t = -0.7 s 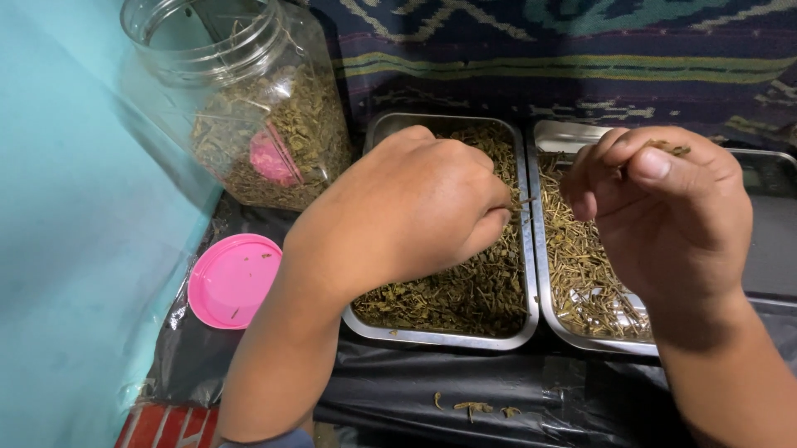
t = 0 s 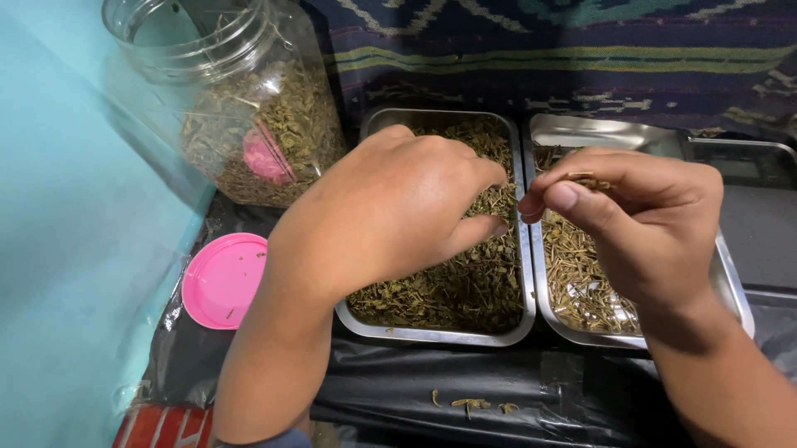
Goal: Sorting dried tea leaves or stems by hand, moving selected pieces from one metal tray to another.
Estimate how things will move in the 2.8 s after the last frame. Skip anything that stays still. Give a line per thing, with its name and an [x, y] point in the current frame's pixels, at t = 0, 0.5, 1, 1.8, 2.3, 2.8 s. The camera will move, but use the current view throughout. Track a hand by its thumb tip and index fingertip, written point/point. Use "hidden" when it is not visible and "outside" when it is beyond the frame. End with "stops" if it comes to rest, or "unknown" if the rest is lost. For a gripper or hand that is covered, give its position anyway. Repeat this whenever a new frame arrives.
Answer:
small bunch of dried tea stems: [589, 182] [612, 176] [675, 164] outside hidden hidden
left hand: [494, 224]/[478, 207] [496, 230]/[474, 212] [489, 269]/[496, 199] [485, 244]/[483, 185] [490, 251]/[454, 221] [498, 238]/[487, 188]
right hand: [548, 190]/[540, 186] [569, 187]/[568, 174] [633, 168]/[614, 158] [756, 153]/[740, 135] [729, 129]/[709, 166] [728, 132]/[682, 144]

